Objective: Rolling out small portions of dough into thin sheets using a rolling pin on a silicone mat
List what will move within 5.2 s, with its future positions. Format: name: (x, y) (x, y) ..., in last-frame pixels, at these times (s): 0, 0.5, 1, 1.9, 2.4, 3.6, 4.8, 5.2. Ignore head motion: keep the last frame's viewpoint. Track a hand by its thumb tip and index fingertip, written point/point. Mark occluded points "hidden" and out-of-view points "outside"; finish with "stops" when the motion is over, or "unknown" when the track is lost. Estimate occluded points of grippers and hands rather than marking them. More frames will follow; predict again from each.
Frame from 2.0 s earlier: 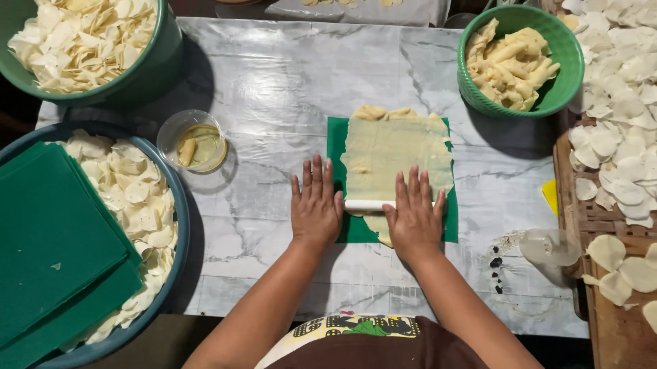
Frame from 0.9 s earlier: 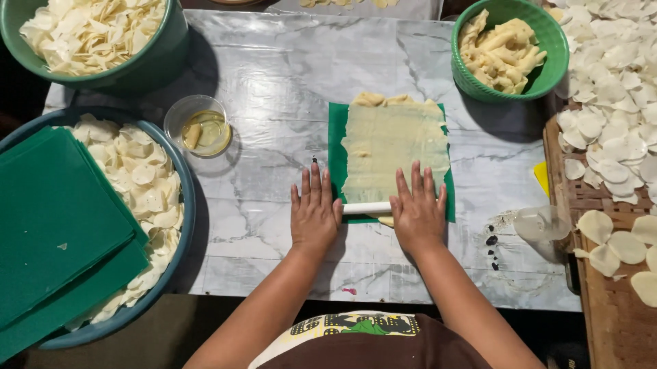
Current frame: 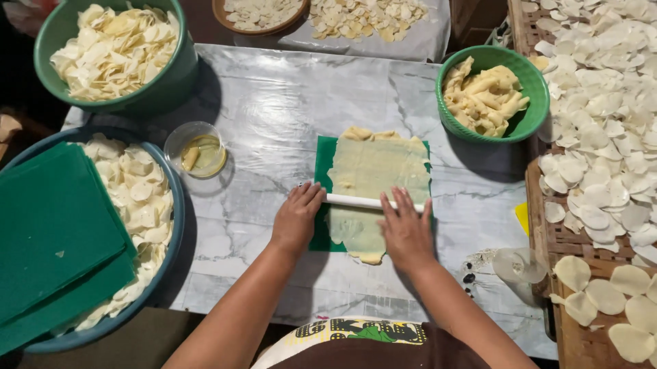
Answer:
white rolling pin: (366, 203) (358, 180) (354, 167) (355, 171) (361, 180) (362, 210) (368, 264) (357, 274)
left hand: (317, 206)/(324, 191) (336, 148)/(328, 126) (329, 152)/(322, 128) (325, 158)/(313, 136) (336, 140)/(322, 121) (330, 193)/(320, 167) (315, 260)/(322, 251) (305, 265)/(314, 256)
right hand: (379, 221)/(381, 195) (365, 155)/(380, 132) (363, 167)/(382, 146) (361, 174)/(377, 150) (378, 148)/(392, 128) (378, 201)/(384, 177) (439, 245)/(429, 234) (379, 252)/(381, 248)

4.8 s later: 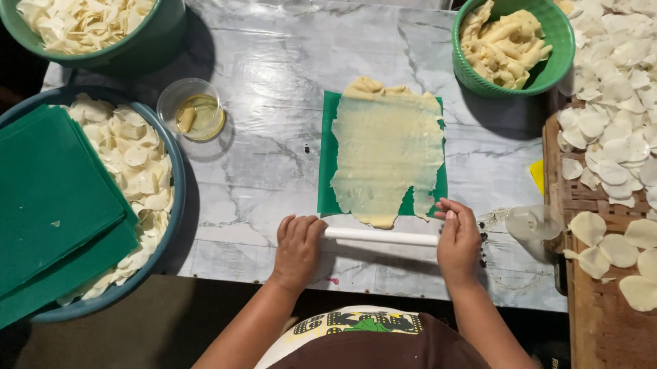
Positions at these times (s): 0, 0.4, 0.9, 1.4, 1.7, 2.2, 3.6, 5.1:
white rolling pin: (376, 237) (364, 248) (366, 228) (376, 204) (377, 210) (374, 205) (374, 201) (381, 161)
thin dough sheet: (388, 152) (389, 147) (388, 134) stops
left hand: (318, 235)/(325, 225) (308, 241)/(317, 230) (309, 231)/(318, 218) (349, 200)/(352, 179) (348, 207)/(345, 181) (333, 211)/(339, 187) (355, 204)/(349, 181) (358, 134)/(340, 105)
right hand: (454, 214)/(443, 201) (386, 222)/(389, 217) (441, 191)/(428, 188) (393, 205)/(396, 179) (387, 219)/(398, 188) (398, 220)/(397, 197) (393, 216)/(393, 190) (403, 149)/(402, 128)

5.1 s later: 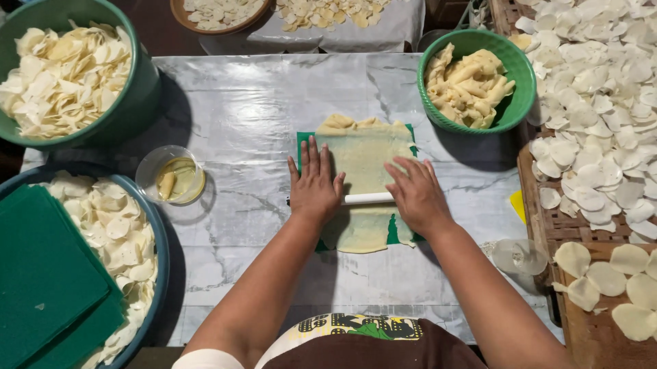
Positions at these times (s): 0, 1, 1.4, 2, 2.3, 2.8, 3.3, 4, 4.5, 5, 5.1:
white rolling pin: (368, 198) (360, 250) (370, 249) (370, 249) (370, 249) (370, 249) (369, 251) (355, 145) (354, 145) (353, 139) (352, 140)
thin dough sheet: (366, 178) (366, 178) (360, 192) (365, 183) (368, 182) (366, 185) (372, 183) (363, 187) stops
left hand: (344, 174)/(324, 147) (350, 246)/(340, 220) (337, 164)/(331, 139) (340, 164)/(336, 141) (341, 163)/(336, 141) (339, 153)/(339, 141) (327, 145)/(327, 142) (325, 137)/(315, 113) (324, 122)/(306, 101) (321, 109)/(304, 90) (322, 106)/(303, 86)
right hand: (387, 186)/(385, 165) (386, 212)/(385, 207) (348, 145)/(351, 129) (357, 114)/(360, 95) (371, 99)/(371, 87) (353, 150)/(353, 145) (382, 260)/(385, 248) (362, 135)/(372, 108) (354, 129)/(381, 102) (354, 107)/(376, 85) (355, 105)/(383, 80)

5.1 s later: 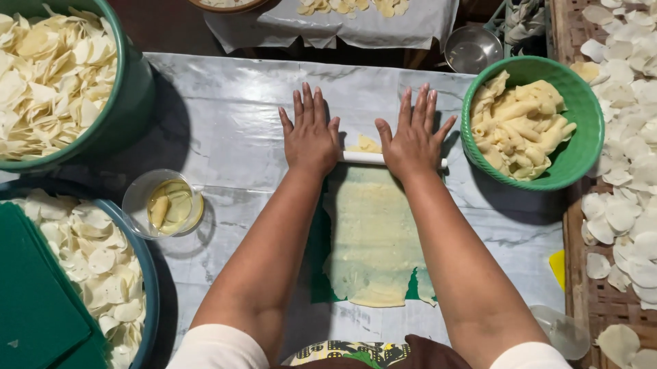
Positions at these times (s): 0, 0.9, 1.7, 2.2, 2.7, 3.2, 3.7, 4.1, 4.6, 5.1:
white rolling pin: (370, 158) (370, 203) (373, 226) (375, 231) (371, 249) (376, 266) (387, 309) (365, 240) (332, 191) (335, 189)
left hand: (338, 118)/(317, 92) (337, 180)/(325, 150) (340, 204)/(330, 172) (344, 188)/(326, 160) (332, 237)/(320, 205) (339, 243)/(326, 211) (332, 307)/(346, 290) (306, 266)/(312, 249) (293, 237)/(294, 219) (294, 235)/(294, 217)
right hand: (375, 119)/(408, 92) (389, 186)/(408, 159) (391, 204)/(410, 175) (396, 190)/(416, 165) (392, 241)/(403, 210) (401, 248)/(409, 218) (432, 323)/(429, 302) (520, 258)/(518, 259) (560, 117)/(533, 84) (528, 118)/(543, 101)

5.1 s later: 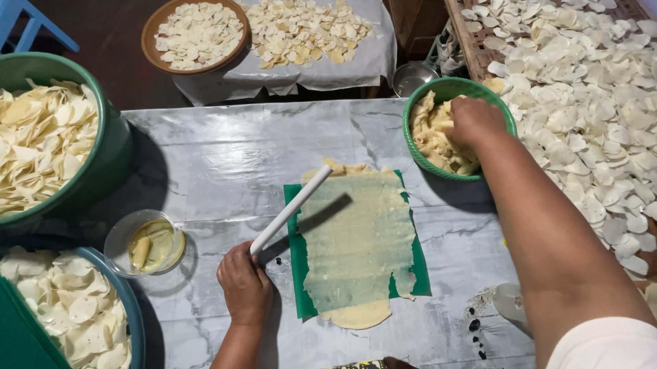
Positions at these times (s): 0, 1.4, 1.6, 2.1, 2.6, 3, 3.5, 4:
white rolling pin: (287, 212) (277, 208) (281, 208) (310, 228) (302, 223) (302, 218) stops
left hand: (253, 262)/(251, 245) (249, 258)/(247, 247) (251, 257)/(249, 246) (270, 253)/(272, 235) (266, 228)/(260, 214) (271, 215)/(256, 192) (273, 206)/(261, 186) (277, 211)/(262, 187)
right hand: (442, 131)/(452, 117) (313, 220)/(316, 221) (311, 221)/(315, 219) (327, 226)/(318, 199) (314, 228)/(314, 202) (312, 220)/(322, 190) (332, 220)/(320, 201) (322, 223)/(318, 197)

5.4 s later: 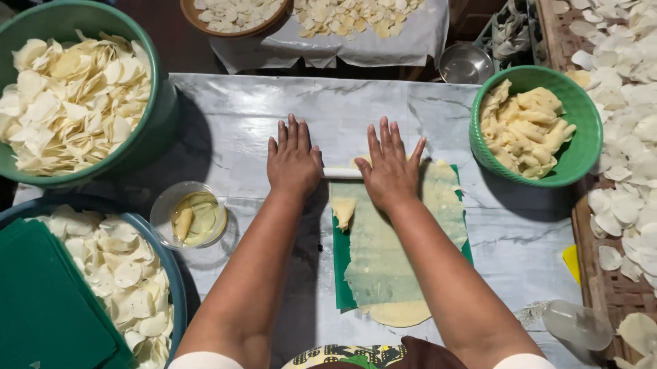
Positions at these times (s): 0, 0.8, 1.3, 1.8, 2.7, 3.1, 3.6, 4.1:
white rolling pin: (347, 173) (346, 202) (340, 172) (345, 188) (344, 210) (344, 220) (342, 223) (339, 218)
left hand: (318, 148)/(302, 122) (314, 188)/(304, 163) (307, 124)/(299, 123) (315, 201)/(317, 183) (319, 208)/(312, 180) (312, 205)/(304, 176) (314, 218)/(307, 186) (318, 208)/(308, 180)
right hand: (354, 158)/(369, 127) (360, 208)/(369, 175) (350, 138)/(366, 124) (374, 197)/(376, 183) (379, 222)/(367, 206) (377, 231)/(371, 216) (358, 249)/(371, 210) (365, 229)/(358, 209)

